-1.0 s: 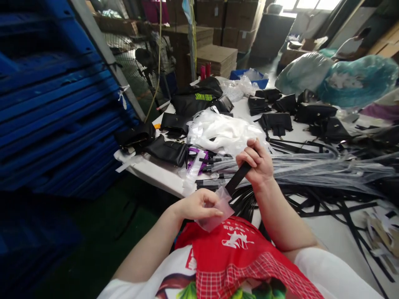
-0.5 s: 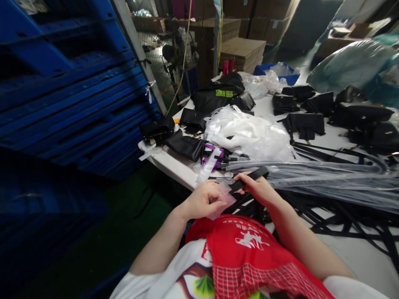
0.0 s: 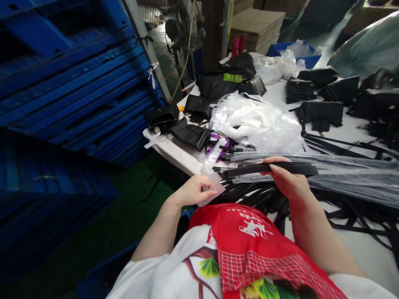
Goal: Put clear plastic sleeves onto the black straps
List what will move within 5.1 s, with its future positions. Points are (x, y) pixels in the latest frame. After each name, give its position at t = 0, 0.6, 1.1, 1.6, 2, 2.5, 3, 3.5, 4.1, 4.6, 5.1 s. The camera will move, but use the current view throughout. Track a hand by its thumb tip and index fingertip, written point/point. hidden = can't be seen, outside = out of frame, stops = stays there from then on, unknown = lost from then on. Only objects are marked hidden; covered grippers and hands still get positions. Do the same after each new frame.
long black strap: (268, 169) (265, 172) (259, 181) (255, 179) (260, 180) (263, 184) (267, 190) (242, 189) (249, 183) (253, 183) (259, 184)
clear plastic sleeve: (211, 193) (195, 214) (200, 216) (201, 211) (201, 212) (199, 214) (203, 210) (219, 208) (233, 196) (233, 202) (241, 192)
left hand: (218, 192)/(208, 196) (220, 196)/(208, 199) (227, 203)/(218, 206) (223, 203)/(211, 206) (222, 206)/(215, 207) (220, 205)/(212, 207) (220, 204)/(213, 207) (232, 194)/(226, 205) (241, 201)/(235, 186) (245, 194)/(243, 203) (246, 193)/(243, 196)
right hand: (270, 166)/(266, 161) (269, 171)/(264, 166) (268, 166)/(255, 177) (263, 172)/(261, 187) (274, 173)/(267, 185) (274, 179)/(268, 190) (269, 186)/(266, 200) (244, 183)/(235, 188) (250, 174)/(246, 185) (251, 173)/(240, 180) (265, 168)/(254, 169)

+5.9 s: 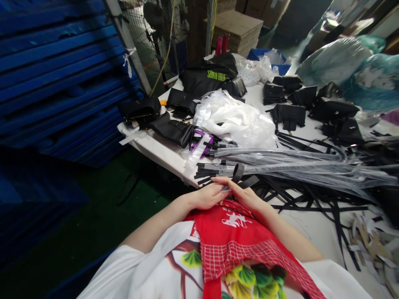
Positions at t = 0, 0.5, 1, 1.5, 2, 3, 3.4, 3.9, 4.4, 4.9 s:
long black strap: (237, 176) (245, 174) (239, 173) (239, 178) (246, 170) (246, 172) (247, 167) (254, 169) (247, 153) (251, 164)
clear plastic sleeve: (224, 191) (223, 187) (221, 188) (201, 205) (200, 199) (194, 194) (209, 190) (198, 195) (212, 184) (202, 192)
left hand: (232, 192)/(227, 201) (231, 190)/(224, 199) (230, 187)/(223, 198) (232, 183)/(229, 197) (236, 174)/(234, 187) (230, 183)/(219, 191) (241, 174)/(234, 183) (223, 185)/(214, 192) (246, 159)/(239, 169) (228, 179)/(220, 187)
right hand: (230, 182)/(218, 180) (264, 149)/(256, 158) (255, 152)/(243, 155) (252, 152)/(247, 163) (277, 142)/(263, 156) (265, 148)/(266, 152) (264, 142)/(263, 147) (293, 137)/(294, 140) (256, 130)/(254, 134) (285, 130)/(285, 135)

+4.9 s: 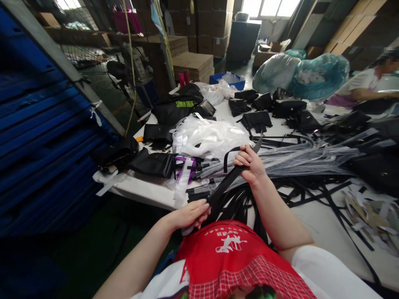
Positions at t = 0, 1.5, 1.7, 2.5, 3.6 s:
long black strap: (227, 183) (229, 173) (227, 173) (232, 175) (201, 205)
clear plastic sleeve: (188, 228) (200, 221) (199, 219) (198, 224) (193, 225)
left hand: (210, 205)/(207, 215) (224, 183)/(223, 194) (226, 175)/(224, 187) (229, 185)/(226, 197) (224, 170)/(224, 183)
right hand: (245, 143)/(247, 148) (235, 144)/(216, 155) (221, 157)/(205, 166) (274, 110)/(252, 123) (241, 133)/(229, 127)

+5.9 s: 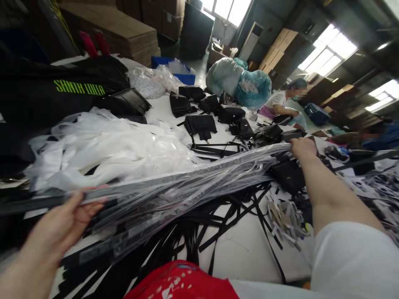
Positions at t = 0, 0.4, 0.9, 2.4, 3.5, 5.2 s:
long black strap: (165, 179) (216, 186) hidden hidden hidden hidden
clear plastic sleeve: (165, 179) (216, 186) hidden hidden hidden hidden
clear plastic sleeve: hidden hidden hidden (72, 186) (114, 174) hidden
right hand: (287, 148)/(290, 143) (231, 185)/(231, 178) (189, 254)/(188, 252) (127, 222)/(128, 224) (114, 219)/(119, 222) (131, 166)/(127, 169)

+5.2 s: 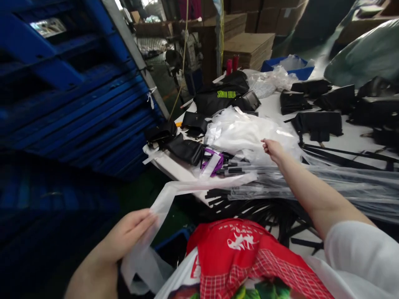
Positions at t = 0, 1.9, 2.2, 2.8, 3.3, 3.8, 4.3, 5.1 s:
clear plastic sleeve: (164, 199) (205, 199) (198, 203) (230, 207) (225, 213) (222, 212) (221, 212) (216, 210)
left hand: (164, 213)/(158, 227) (184, 208)/(182, 211) (186, 210)/(184, 210) (231, 195)/(231, 194) (222, 192)/(225, 195) (221, 192)/(224, 194) (222, 192)/(225, 190) (220, 193)/(217, 195)
right hand: (262, 139)/(258, 141) (276, 165)/(269, 167) (262, 174)/(254, 178) unknown

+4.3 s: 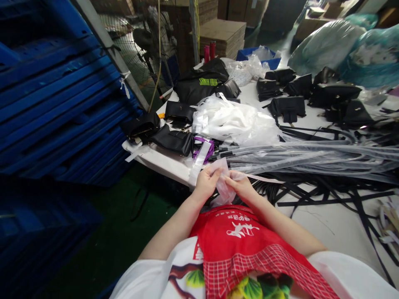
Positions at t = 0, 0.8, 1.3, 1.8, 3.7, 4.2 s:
clear plastic sleeve: (224, 188) (219, 187) (220, 187) (204, 195) (221, 191) (215, 191)
left hand: (223, 169)/(223, 168) (221, 170)/(217, 174) (221, 169)/(218, 175) (186, 162)/(183, 161) (233, 181)/(230, 184) (224, 182)/(223, 184)
right hand: (222, 178)/(227, 183) (226, 171)/(224, 175) (225, 172)/(227, 176) (230, 165)/(232, 171) unknown

